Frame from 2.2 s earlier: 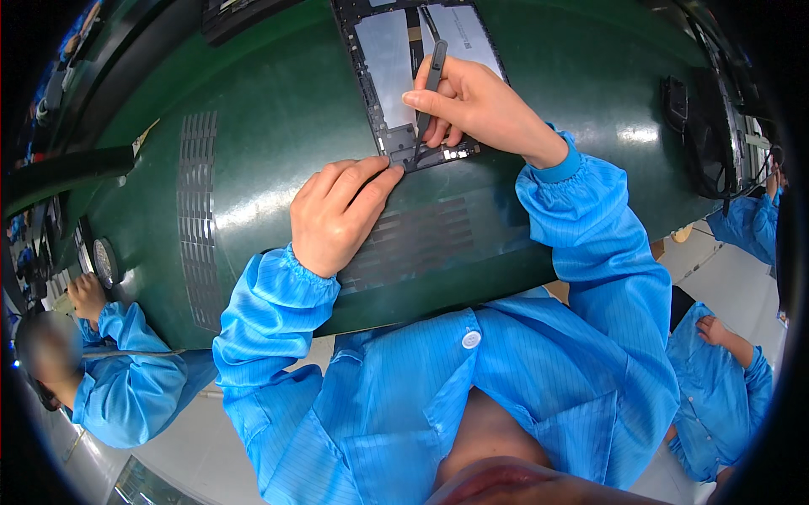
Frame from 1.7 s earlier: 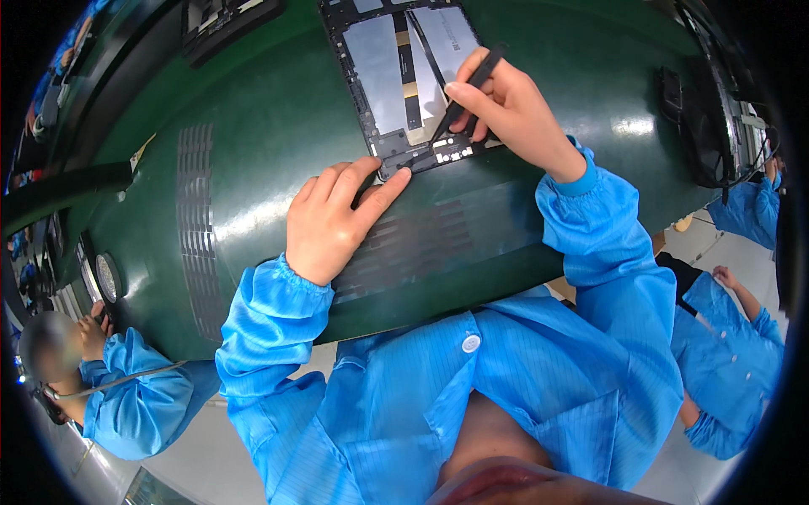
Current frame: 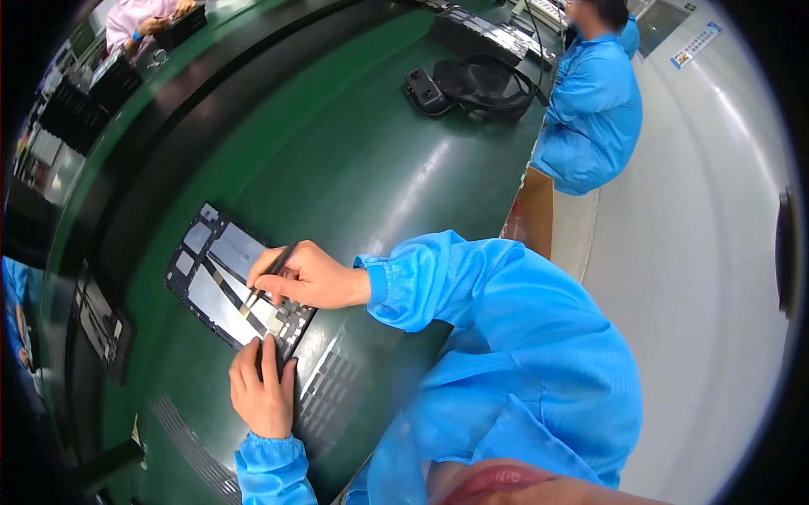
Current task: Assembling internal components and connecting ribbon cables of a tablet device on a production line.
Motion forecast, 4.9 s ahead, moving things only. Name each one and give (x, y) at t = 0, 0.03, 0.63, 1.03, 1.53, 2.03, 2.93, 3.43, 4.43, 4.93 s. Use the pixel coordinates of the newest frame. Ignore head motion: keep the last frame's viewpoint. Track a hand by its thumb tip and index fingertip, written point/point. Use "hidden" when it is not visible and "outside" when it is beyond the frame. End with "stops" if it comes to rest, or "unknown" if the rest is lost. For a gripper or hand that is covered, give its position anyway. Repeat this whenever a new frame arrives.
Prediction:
open tablet chassis with ribbon cables: (238, 285) (234, 279) (179, 153) stops
open tablet chassis with ribbon cables: (101, 321) (101, 321) (99, 321) (101, 317) (145, 292) (272, 293) (291, 250) (286, 251) (284, 248) (271, 250)
black tweezers: (272, 273) (274, 268) (264, 276) (271, 264) (278, 237) (299, 224) (340, 201) (340, 212) (359, 216) (346, 206)
left hand: (281, 364)/(269, 338) (274, 353)/(259, 327) (100, 332)/(94, 355) (98, 346)/(100, 360) (115, 346)/(122, 339) (228, 353)/(222, 344) (305, 377)/(248, 327) (301, 376)/(246, 333) (307, 368)/(256, 335) (297, 361)/(248, 328)
right hand: (258, 285)/(255, 282) (260, 280)/(253, 278) (259, 286)/(250, 276) (264, 278)/(256, 267) (271, 242)/(262, 228) (533, 93)/(508, 85) (377, 292)/(320, 213) (377, 292)/(323, 222) (372, 268)/(333, 213) (335, 248)/(323, 216)

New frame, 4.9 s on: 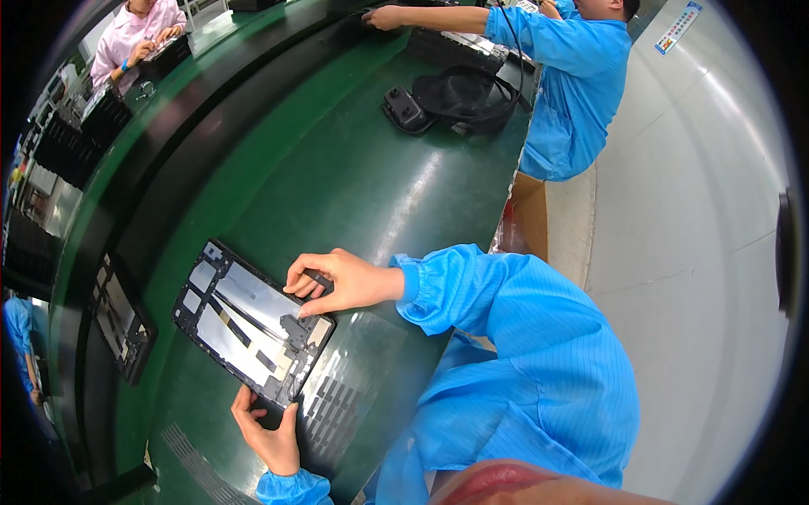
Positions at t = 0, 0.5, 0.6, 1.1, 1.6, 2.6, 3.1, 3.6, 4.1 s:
black tweezers: (311, 274) (309, 278) (306, 294) (271, 364) (277, 364) (286, 358) stops
left hand: (293, 410)/(246, 388) (292, 402)/(276, 390) (290, 400)/(286, 393) (277, 396)/(271, 390) (284, 392)/(277, 392) (290, 388)/(275, 382) (295, 391)/(286, 390) (291, 411)/(287, 392) (295, 413)/(287, 386)
right hand: (307, 317)/(291, 286) (295, 302)/(286, 279) (293, 314)/(281, 295) (287, 386)/(266, 378) (289, 385)/(269, 378) (291, 378)/(269, 373) stops

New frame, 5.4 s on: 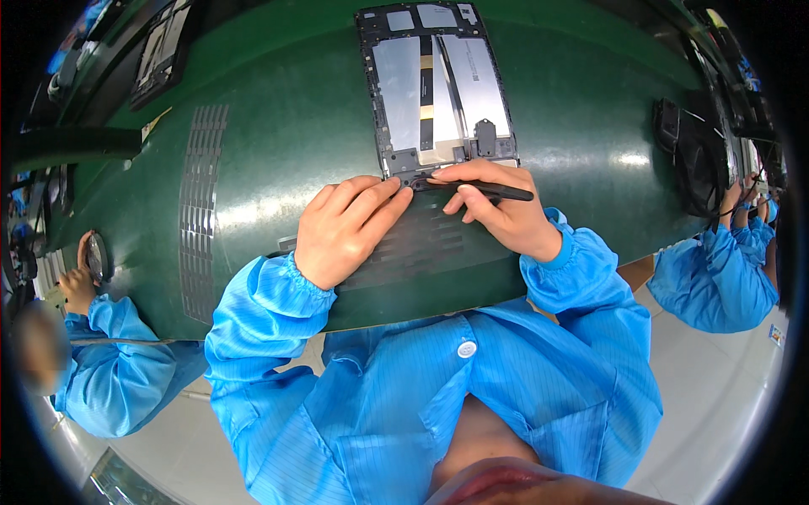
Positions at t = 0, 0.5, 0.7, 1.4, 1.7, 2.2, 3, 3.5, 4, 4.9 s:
black tweezers: (478, 188) (479, 190) (468, 196) (483, 211) (470, 214) (476, 133) (432, 124) (424, 124) (459, 128) (469, 132)
left hand: (379, 221)/(404, 192) (379, 218)/(405, 190) (378, 219)/(404, 191) (407, 270)/(437, 258) (404, 269)/(436, 257) (400, 242)/(422, 229) (377, 206)/(392, 191) (367, 216)/(392, 189) (366, 215)/(397, 189) (371, 214)/(411, 186)
right hand: (465, 186)/(442, 172) (455, 194)/(435, 179) (451, 199)/(434, 182) (466, 220)/(466, 215) (453, 229)/(461, 220) (463, 127)/(462, 130) (411, 125)/(415, 125) (403, 124)/(409, 125) (444, 129)/(452, 128) (449, 133)/(458, 134)

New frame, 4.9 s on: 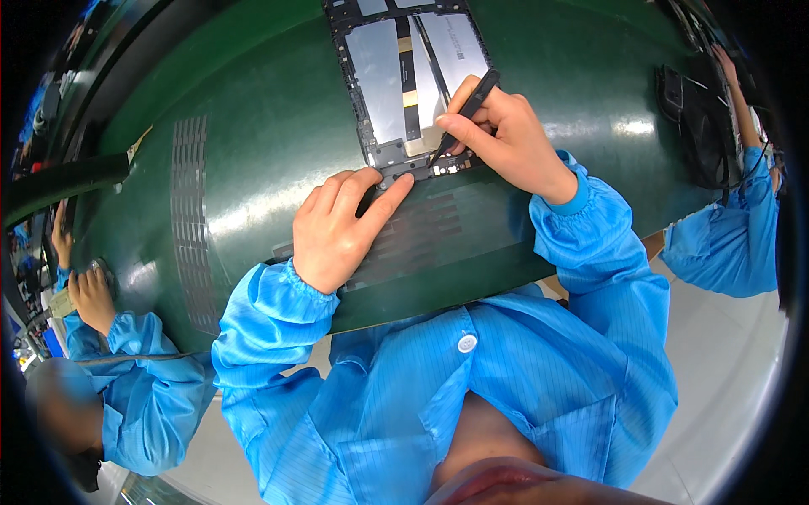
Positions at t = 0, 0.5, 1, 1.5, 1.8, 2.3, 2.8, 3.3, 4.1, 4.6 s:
open tablet chassis with ribbon cables: (413, 73) (415, 75) (398, 29) outside stops
black tweezers: (464, 117) (477, 104) (499, 90) (496, 51) (509, 55) (742, 196) (496, 108) (485, 98) (491, 81) (494, 72)
left hand: (368, 211)/(406, 180) (370, 201)/(401, 177) (379, 105)/(385, 72) (412, 339)/(421, 337) outside (525, 478)/(513, 493) (561, 482)/(537, 480) (571, 481)/(537, 476) (570, 444)/(541, 443) (576, 406)/(552, 404)
right hand: (442, 122)/(452, 120) (449, 113)/(456, 116) (491, 79)/(470, 88) (496, 40)/(474, 54) (507, 45)/(487, 60) (752, 215)/(743, 197) (491, 113)/(470, 115) (484, 96)/(460, 101) unknown

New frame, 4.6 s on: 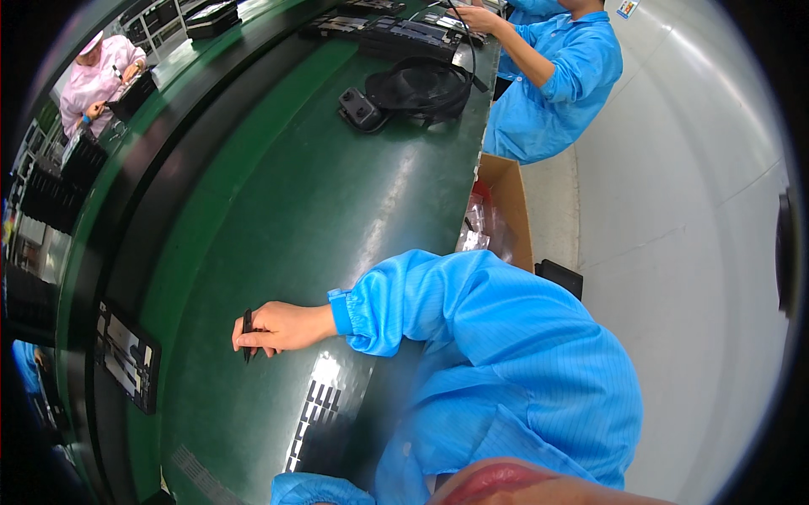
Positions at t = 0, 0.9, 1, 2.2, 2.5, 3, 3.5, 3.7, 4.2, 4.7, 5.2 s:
black tweezers: (247, 335) (258, 304) (258, 304) (272, 295) (270, 293) (273, 289) (289, 270) (292, 257) (287, 251) stops
left hand: outside (280, 325)/(276, 326) (281, 325)/(276, 326) (288, 315)/(279, 305) (281, 311)/(277, 302) (285, 307)/(279, 298) (297, 291)/(295, 276) (302, 283)/(298, 266) (299, 277)/(294, 259) (299, 273)/(295, 262) (308, 274)/(298, 262)
right hand: (241, 343)/(241, 350) (252, 313)/(243, 314) (253, 313)/(243, 313) (277, 315)/(256, 307) (276, 311)/(255, 302) (277, 306)/(255, 296) (293, 283)/(269, 277) (298, 274)/(275, 269) (294, 268)/(272, 264) stops

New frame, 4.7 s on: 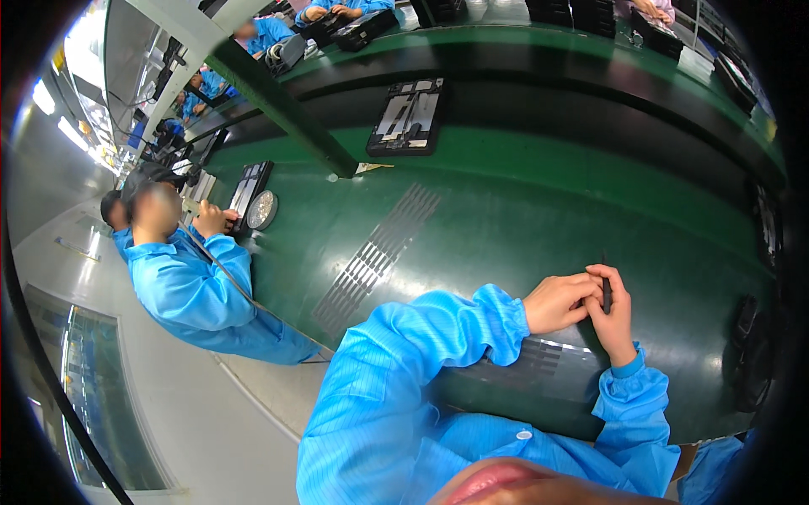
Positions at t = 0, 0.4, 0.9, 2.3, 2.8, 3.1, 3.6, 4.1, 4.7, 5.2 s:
black tweezers: (605, 285) (607, 287) hidden (623, 268) (627, 264) (631, 266) (639, 274) (636, 272) (618, 263) (600, 260)

